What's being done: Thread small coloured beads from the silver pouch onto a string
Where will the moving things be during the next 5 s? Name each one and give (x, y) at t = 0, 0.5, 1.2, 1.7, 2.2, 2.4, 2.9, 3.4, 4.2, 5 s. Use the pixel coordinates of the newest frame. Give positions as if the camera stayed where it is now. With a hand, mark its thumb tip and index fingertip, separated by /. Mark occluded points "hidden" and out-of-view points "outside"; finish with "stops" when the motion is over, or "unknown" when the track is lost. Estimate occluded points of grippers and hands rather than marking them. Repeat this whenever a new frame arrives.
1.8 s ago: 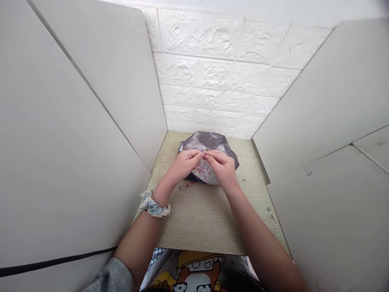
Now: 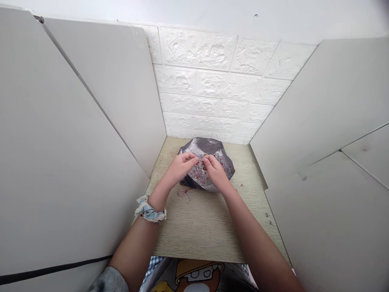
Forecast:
left hand: (200, 159)/(198, 163) (202, 162)/(201, 167) (201, 162)/(198, 168) (202, 159)/(198, 169) (202, 161)/(201, 168) (198, 157)/(198, 163) (195, 155)/(195, 161) (201, 161)/(200, 167) (201, 163)/(198, 170) (202, 160)/(198, 172)
right hand: (204, 160)/(202, 164) (204, 162)/(203, 161) (201, 163)/(201, 162) (201, 165)/(203, 167) (204, 161)/(202, 163) (201, 168)/(197, 170) (198, 174)/(196, 176) (205, 161)/(204, 161) (204, 162)/(203, 161) (201, 167)/(202, 170)

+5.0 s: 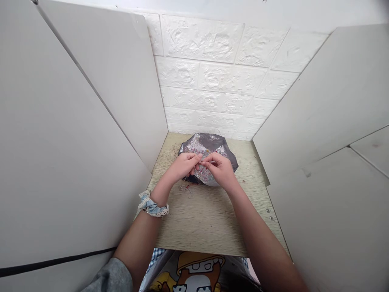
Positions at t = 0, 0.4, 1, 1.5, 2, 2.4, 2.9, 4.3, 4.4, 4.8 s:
left hand: (204, 156)/(200, 168) (207, 158)/(203, 165) (197, 150)/(195, 154) (198, 150)/(196, 154) (205, 155)/(202, 161) (206, 157)/(204, 162) (207, 156)/(205, 162) (206, 157)/(204, 163) (207, 158)/(204, 164) (207, 158)/(207, 162)
right hand: (203, 162)/(203, 166) (207, 159)/(204, 161) (198, 170)/(199, 176) (196, 171)/(198, 176) (211, 153)/(210, 156) (208, 156)/(206, 155) (209, 156)/(209, 154) (207, 157)/(204, 159) stops

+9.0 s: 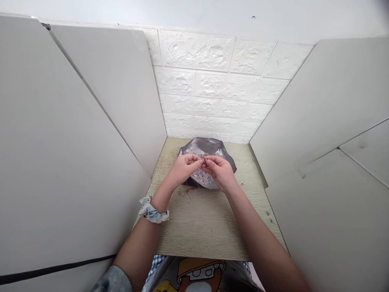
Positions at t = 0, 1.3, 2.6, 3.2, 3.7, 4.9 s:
right hand: (207, 161)/(206, 159) (206, 163)/(205, 159) (204, 164)/(203, 161) (204, 164)/(203, 163) (204, 164)/(203, 167) (201, 170)/(199, 172)

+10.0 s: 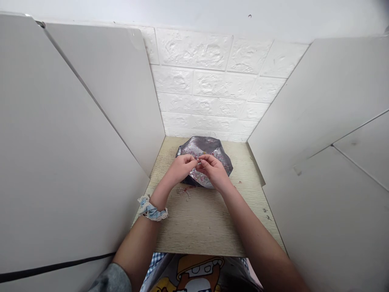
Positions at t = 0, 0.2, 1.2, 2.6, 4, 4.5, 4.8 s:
left hand: (198, 162)/(192, 168) (197, 162)/(192, 168) (197, 162)/(192, 168) (201, 158)/(199, 167) (178, 148)/(183, 161) (174, 145)/(180, 151) (195, 157)/(199, 152)
right hand: (201, 161)/(200, 159) (201, 161)/(200, 159) (201, 161)/(200, 159) (204, 160)/(204, 163) (260, 149)/(259, 152) (231, 148)/(230, 150) (212, 159)/(211, 159)

